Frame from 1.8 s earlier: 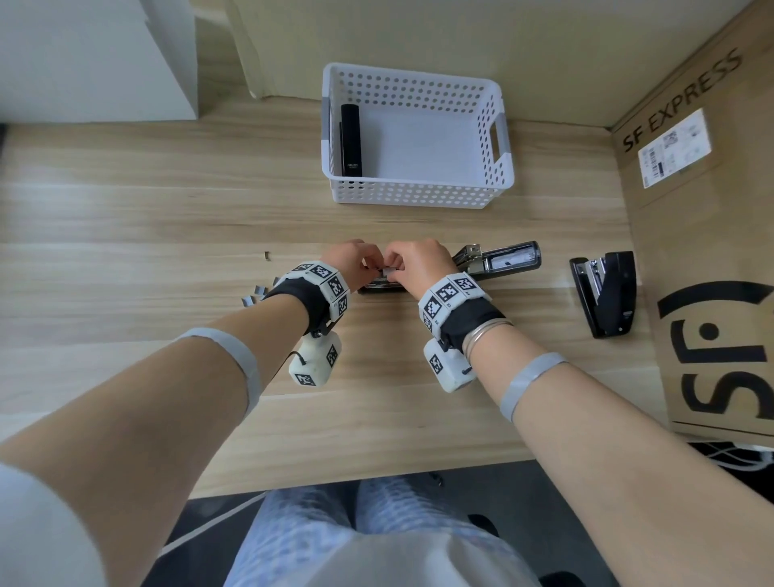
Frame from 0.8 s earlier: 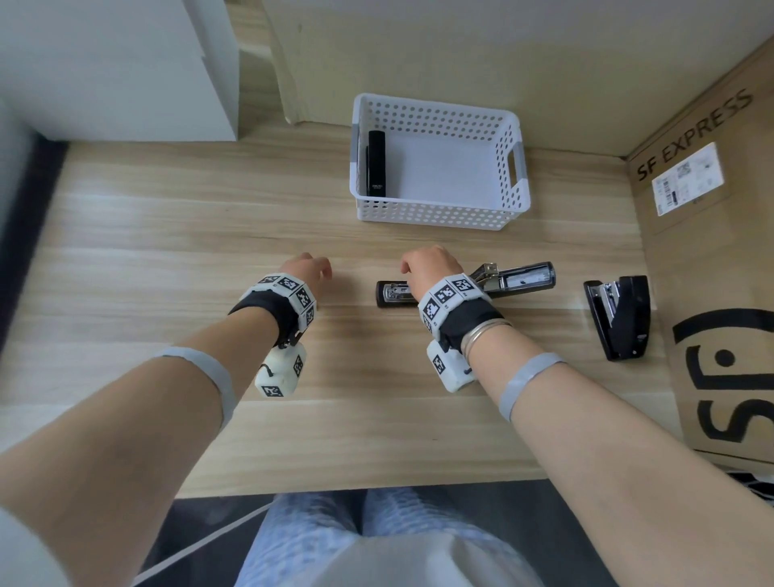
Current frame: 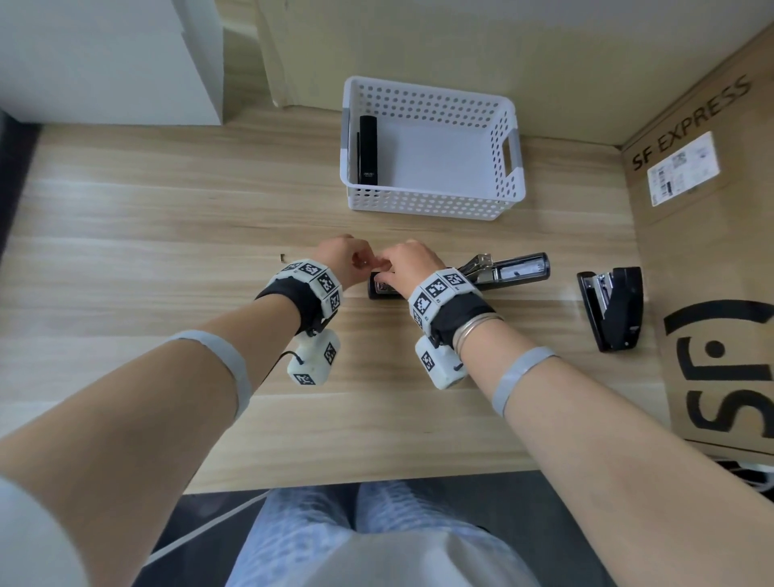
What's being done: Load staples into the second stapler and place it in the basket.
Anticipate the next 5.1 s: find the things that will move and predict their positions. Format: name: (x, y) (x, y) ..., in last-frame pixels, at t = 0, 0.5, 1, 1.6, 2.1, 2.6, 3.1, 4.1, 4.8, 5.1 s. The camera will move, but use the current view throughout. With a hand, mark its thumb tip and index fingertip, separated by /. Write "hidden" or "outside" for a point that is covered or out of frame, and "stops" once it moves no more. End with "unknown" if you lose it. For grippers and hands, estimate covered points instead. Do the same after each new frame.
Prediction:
left hand: (368, 268)/(371, 264) (390, 273)/(392, 247) (387, 288)/(385, 270) (383, 287)/(381, 274) (320, 288)/(329, 272) (310, 285)/(318, 279) (356, 270)/(376, 260) (382, 271)/(387, 263) (379, 273)/(379, 272) (289, 271)/(291, 267)
right hand: (375, 272)/(376, 266) (391, 273)/(388, 268) (404, 273)/(402, 277) (392, 271)/(395, 267) (408, 260)/(401, 255) (399, 271)/(392, 272) (382, 274)/(378, 271) (397, 276)/(396, 274) (421, 266)/(410, 253) (407, 263)/(398, 253)

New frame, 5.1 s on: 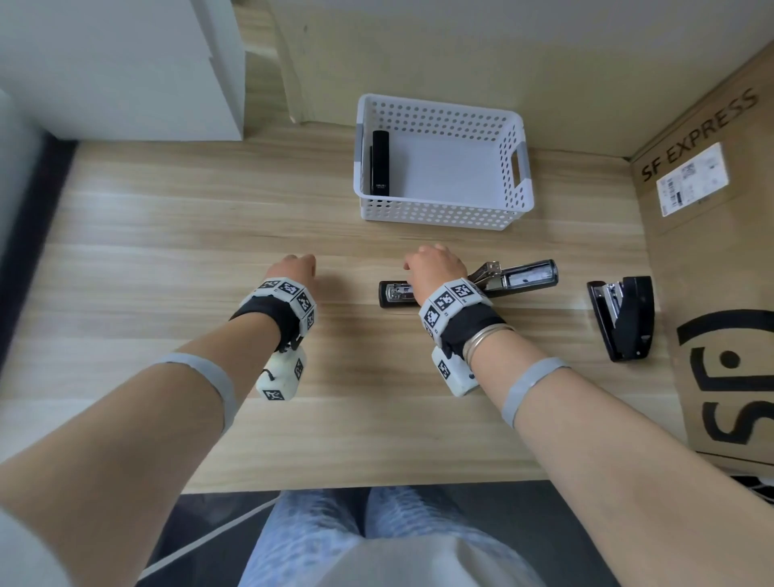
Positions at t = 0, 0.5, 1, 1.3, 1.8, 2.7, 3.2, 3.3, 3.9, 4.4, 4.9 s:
short silver staple strip: hidden hidden (394, 274) (404, 325) (406, 326) (405, 302) (405, 289) (404, 288) (404, 288) (406, 288) hidden
left hand: (305, 277)/(307, 274) (321, 283)/(325, 282) (387, 273)/(389, 266) (385, 305)/(384, 290) (406, 327)/(407, 317) (392, 285)/(389, 279) (395, 293)/(392, 283) stops
right hand: (419, 271)/(410, 261) (413, 274)/(402, 269) (402, 283)/(391, 273) (413, 272)/(402, 270) (417, 275)/(410, 275) (398, 291)/(391, 285) (419, 290)/(414, 291) (418, 290)/(412, 292) (410, 289)/(409, 286) (413, 281)/(410, 284) (405, 283)/(400, 284)

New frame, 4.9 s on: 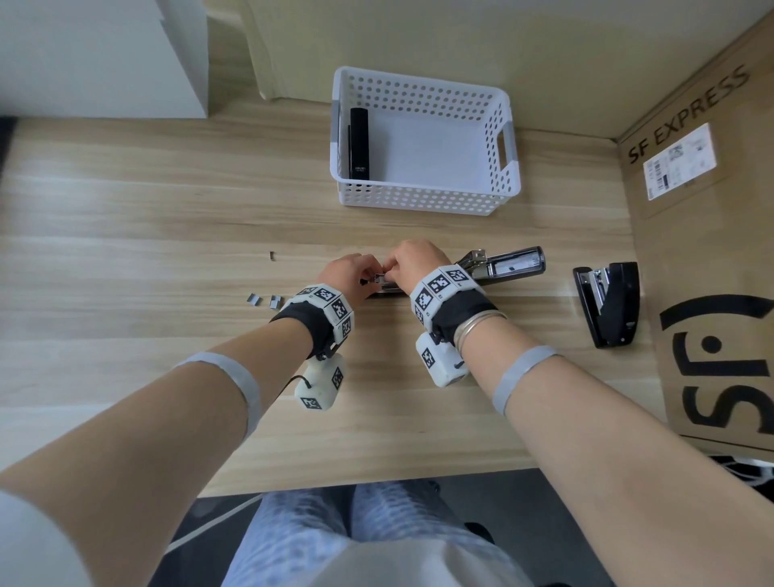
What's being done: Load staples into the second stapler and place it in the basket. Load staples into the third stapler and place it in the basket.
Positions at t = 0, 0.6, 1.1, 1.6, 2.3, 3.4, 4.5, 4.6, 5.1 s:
dark gray stapler: (460, 270) (447, 277) (446, 277) (391, 270) (408, 268) (411, 126) (403, 145) stops
glossy black stapler: (608, 304) (608, 304) (608, 304) (608, 304) (608, 304) (608, 304) (608, 304) (598, 296) (546, 257)
left hand: (377, 285)/(376, 273) (375, 296)/(376, 267) (376, 286)/(378, 262) (375, 287)/(372, 262) (377, 289)/(378, 260) (336, 129)/(348, 128) (478, 213)/(496, 217) (491, 234)/(508, 238) (477, 264)/(489, 240)
right hand: (387, 273)/(382, 274) (487, 228)/(478, 228) (505, 281)/(487, 257) (389, 273)/(392, 263) (427, 286)/(400, 248) (404, 152)/(428, 133) (587, 244)/(594, 234) (607, 271)/(622, 253) (565, 264)/(580, 243)

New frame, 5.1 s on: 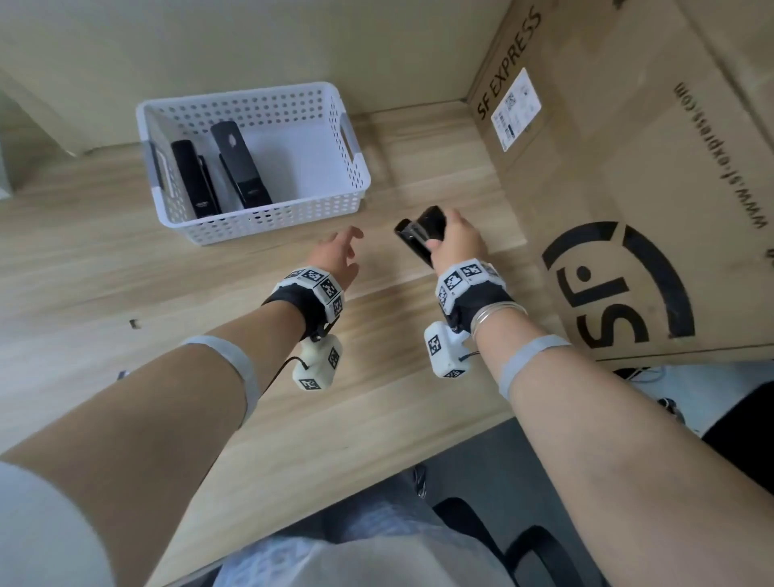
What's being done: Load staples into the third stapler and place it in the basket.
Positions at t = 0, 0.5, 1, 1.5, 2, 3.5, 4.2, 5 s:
glossy black stapler: (426, 235) (287, 282) (301, 288) (299, 288) (290, 291) (266, 303) (277, 295) (277, 295)
short silver staple strip: (123, 375) (123, 375) (123, 375) (123, 375) hidden hidden (222, 299) hidden
left hand: (351, 266)/(358, 238) (262, 301)/(256, 288) (252, 307)/(250, 303) (247, 307)/(245, 301) (118, 327)/(144, 314) (181, 312)/(174, 312) (187, 293)/(200, 286) (187, 338)/(181, 323)
right hand: (432, 241)/(442, 216) (289, 290)/(264, 273) (337, 282)/(327, 276) (334, 284)/(326, 274) (305, 258)/(291, 262) (230, 265)/(217, 277) (202, 297)/(210, 296) (220, 299)/(230, 296)

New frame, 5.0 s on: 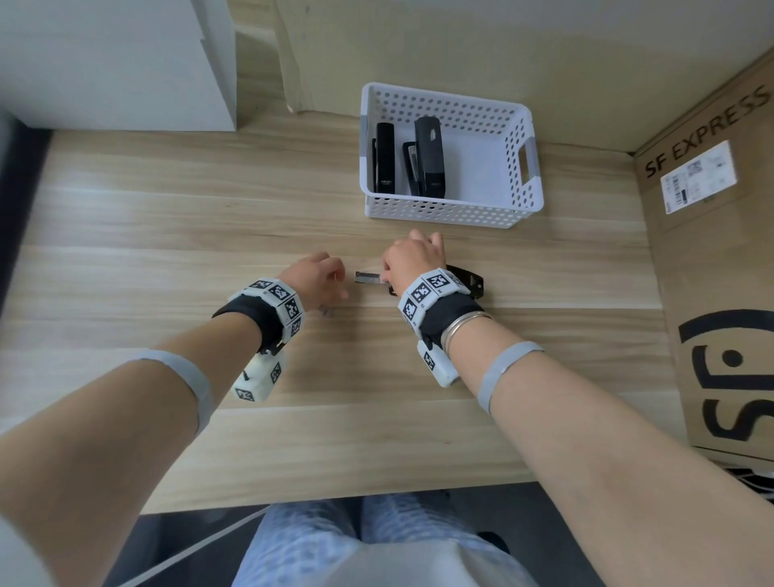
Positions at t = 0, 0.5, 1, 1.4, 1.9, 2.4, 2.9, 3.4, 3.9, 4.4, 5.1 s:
small silver staple pieces: (327, 311) (345, 299) (363, 287) (376, 278) hidden hidden hidden hidden hidden hidden hidden
left hand: (343, 294)/(337, 280) (334, 310)/(339, 304) (362, 274)/(353, 266) (357, 285)/(357, 270) (354, 280)/(347, 265) (327, 307)/(331, 300) (363, 279)/(360, 273) (370, 277)/(359, 262) (369, 281)/(364, 260) (358, 282)/(358, 273) (365, 283)/(362, 278)
right hand: (384, 270)/(389, 270) (387, 263)/(378, 266) (360, 271)/(360, 268) (378, 274)/(377, 274) (365, 264)/(380, 272) (386, 270)/(387, 268) (363, 272)/(364, 262) (361, 271)/(363, 259) (376, 272)/(370, 262) (370, 272)/(370, 275) (366, 268)/(371, 269)

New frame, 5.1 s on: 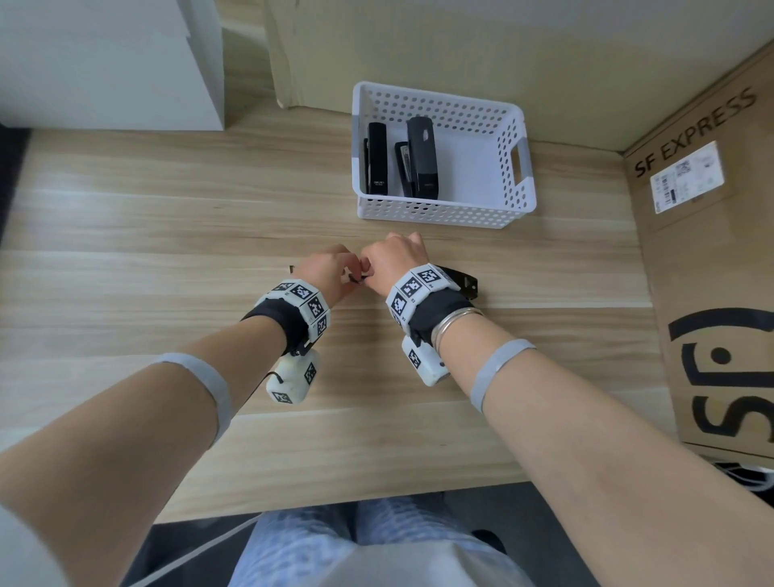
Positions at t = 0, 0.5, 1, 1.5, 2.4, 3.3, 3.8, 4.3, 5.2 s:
glossy black stapler: (435, 281) (436, 281) (432, 283) (411, 288) (414, 287) (412, 287) (413, 286) (412, 287) (435, 282)
left hand: (358, 285)/(355, 280) (359, 278)/(352, 278) (361, 281)/(360, 277) (359, 278)/(363, 273) (374, 282)/(378, 280) (373, 286)/(375, 284) (375, 283)/(378, 273) (378, 286)/(379, 284) (350, 268)/(352, 255)
right hand: (360, 270)/(364, 270) (366, 263)/(358, 264) (362, 272)/(361, 270) (383, 261)/(377, 263) (397, 252)/(389, 251) (397, 254)/(388, 254) (399, 253)/(388, 253) (399, 253)/(389, 254) (374, 278)/(372, 283)

